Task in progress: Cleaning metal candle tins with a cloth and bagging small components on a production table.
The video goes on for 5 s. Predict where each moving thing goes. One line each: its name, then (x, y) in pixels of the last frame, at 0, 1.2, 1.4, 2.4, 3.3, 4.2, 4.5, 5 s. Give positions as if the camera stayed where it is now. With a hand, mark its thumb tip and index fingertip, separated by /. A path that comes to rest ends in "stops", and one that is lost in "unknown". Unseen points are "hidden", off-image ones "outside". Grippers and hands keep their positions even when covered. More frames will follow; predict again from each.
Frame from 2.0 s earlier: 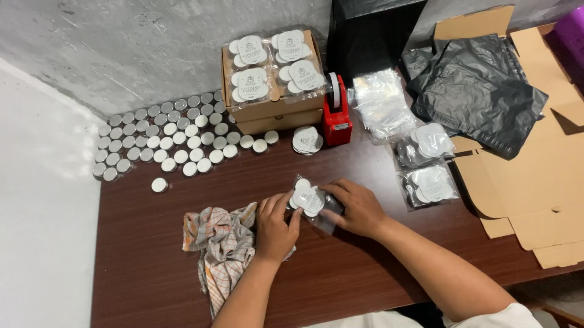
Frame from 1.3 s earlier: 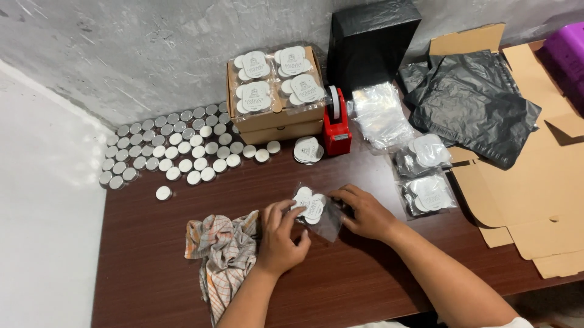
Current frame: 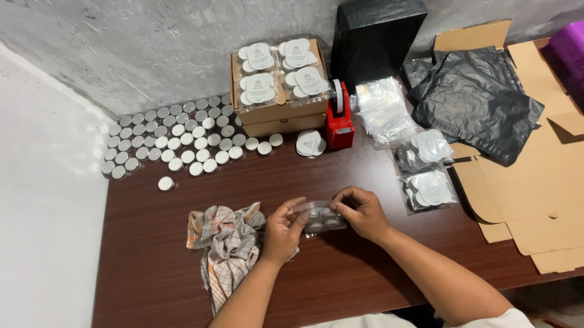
left hand: (310, 215)/(306, 199) (301, 211)/(305, 205) (299, 210)/(302, 206) (317, 230)/(313, 227) (328, 237)/(320, 217) stops
right hand: (332, 206)/(334, 204) (337, 204)/(335, 201) (340, 205)/(336, 200) (337, 218)/(337, 216) (345, 174)/(342, 169) (351, 117)/(346, 132) (347, 130)/(344, 141) (346, 143)/(345, 149)

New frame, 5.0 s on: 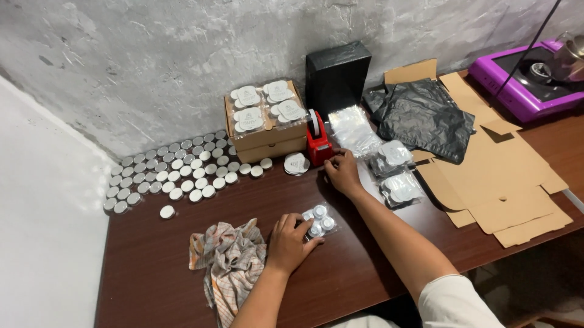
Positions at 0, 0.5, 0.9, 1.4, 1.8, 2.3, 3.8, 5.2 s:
clear bag of tealight candles with label: (318, 221) (316, 221) (313, 222) (316, 222) (315, 222) (316, 210) (319, 219) (328, 217)
left hand: (322, 241)/(311, 223) (318, 241)/(311, 222) (313, 241)/(311, 224) (318, 241)/(311, 224) (318, 236)/(304, 211) (307, 219)/(308, 212) (311, 230)/(310, 219) (314, 229)/(319, 224)
right hand: (326, 160)/(326, 166) (324, 213)/(325, 221) (316, 220)/(323, 221) (325, 225)/(334, 228) (330, 240)/(319, 213) (322, 212)/(319, 211) (329, 207)/(321, 207) (337, 212)/(331, 200)

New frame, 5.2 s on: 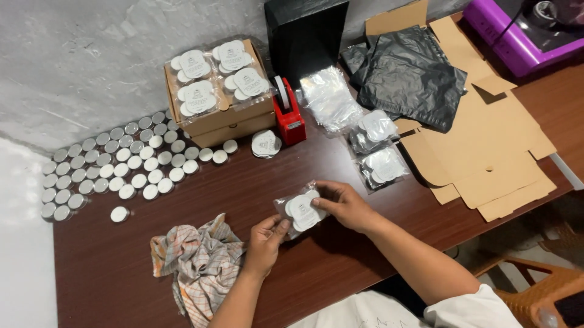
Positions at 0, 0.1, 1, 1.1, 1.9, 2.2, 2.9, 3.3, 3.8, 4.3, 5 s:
clear bag of tealight candles with label: (303, 210) (335, 193) (379, 159) (379, 159) (376, 167) stops
left hand: (288, 222)/(294, 213) (291, 226)/(294, 213) (297, 233)/(298, 217) (299, 234)/(298, 218) (300, 235)/(299, 218) stops
right hand: (313, 202)/(306, 187) (345, 180)/(338, 160) (377, 172)/(398, 138) (379, 172)/(398, 139) (358, 141)/(374, 104) (366, 135)/(376, 105) (359, 131)/(376, 106) (362, 128)/(376, 107) (353, 141)/(373, 109) (356, 142)/(372, 109) (357, 140)/(371, 109)

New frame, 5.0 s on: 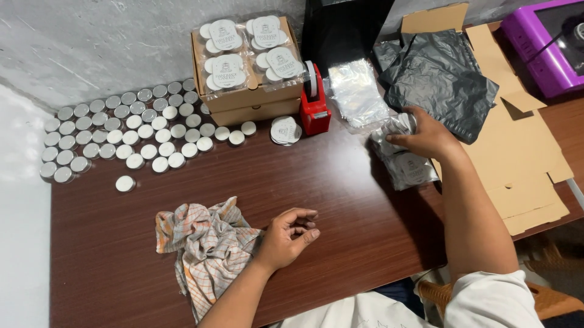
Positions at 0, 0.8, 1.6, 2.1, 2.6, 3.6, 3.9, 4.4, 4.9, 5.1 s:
right hand: (387, 139)/(403, 109) (383, 142)/(399, 113) (379, 134)/(397, 113) (382, 128)/(399, 112) (393, 171)/(433, 131) (405, 165)/(426, 153) (392, 177)/(425, 154) (395, 177)/(422, 158) (393, 180)/(436, 146) (384, 180)/(417, 145)

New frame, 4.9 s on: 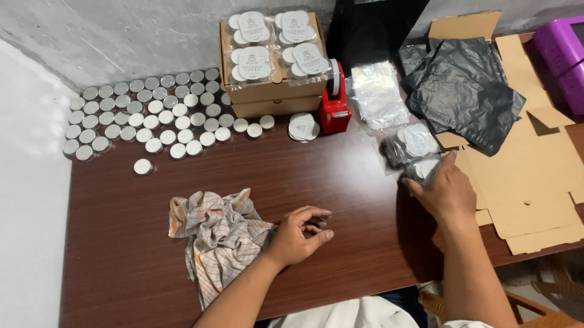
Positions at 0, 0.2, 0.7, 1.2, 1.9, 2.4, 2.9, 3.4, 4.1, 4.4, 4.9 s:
grey and orange checked cloth: (219, 235) (219, 235) (219, 235) (214, 226) (215, 227) (212, 228) (229, 232) (236, 236) (341, 226) (343, 225) (338, 252)
small round metal candle tin: (255, 130) (255, 130) (255, 130) (255, 130) (255, 130) (255, 130) (255, 130) (255, 130) (253, 128) (259, 160) (301, 201)
left hand: (333, 233)/(330, 214) (333, 233)/(330, 214) (287, 222)/(275, 194) (259, 216)/(249, 221) (280, 211)/(259, 182) (268, 201)/(259, 202) (287, 201)/(275, 204) (285, 198)/(278, 202) (267, 150)/(259, 132) (267, 167)/(265, 157) (288, 186)/(306, 192)
right hand: (408, 186)/(457, 155) (400, 185)/(437, 153) (338, 211)/(343, 184) (339, 208)/(337, 184) (338, 209)/(336, 183) (336, 209)/(333, 184) (294, 223)/(289, 202) (290, 232)/(287, 206) (354, 175)/(342, 173) (343, 174)/(333, 176) (308, 211)/(302, 206)

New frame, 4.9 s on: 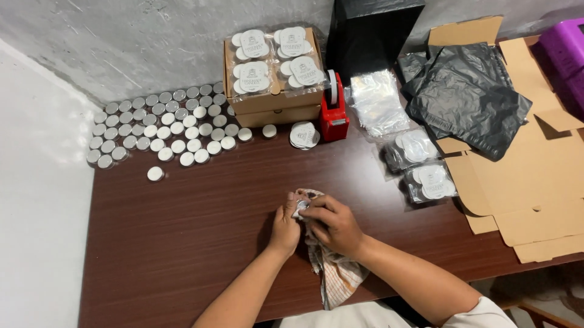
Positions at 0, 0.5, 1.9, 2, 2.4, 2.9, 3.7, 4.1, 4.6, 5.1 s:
small round metal candle tin: (302, 207) (303, 203) (298, 199) (297, 199) (295, 199) hidden hidden (296, 196) hidden hidden
left hand: (290, 192)/(307, 198) (290, 193)/(305, 209) (291, 198)/(296, 195) (294, 199)/(297, 197) (286, 197)/(292, 193) (292, 199)/(298, 197) (300, 198)/(303, 198) (293, 201)/(292, 191) (294, 199)/(298, 189) (303, 207)/(300, 189)
right hand: (308, 216)/(302, 211) (307, 214)/(301, 208) (309, 214)/(300, 204) (309, 211)/(297, 200) (302, 229)/(295, 210) (294, 243)/(294, 202) (296, 244)/(296, 197) (299, 242)/(299, 200) (298, 242)/(301, 197) (300, 230)/(304, 188)

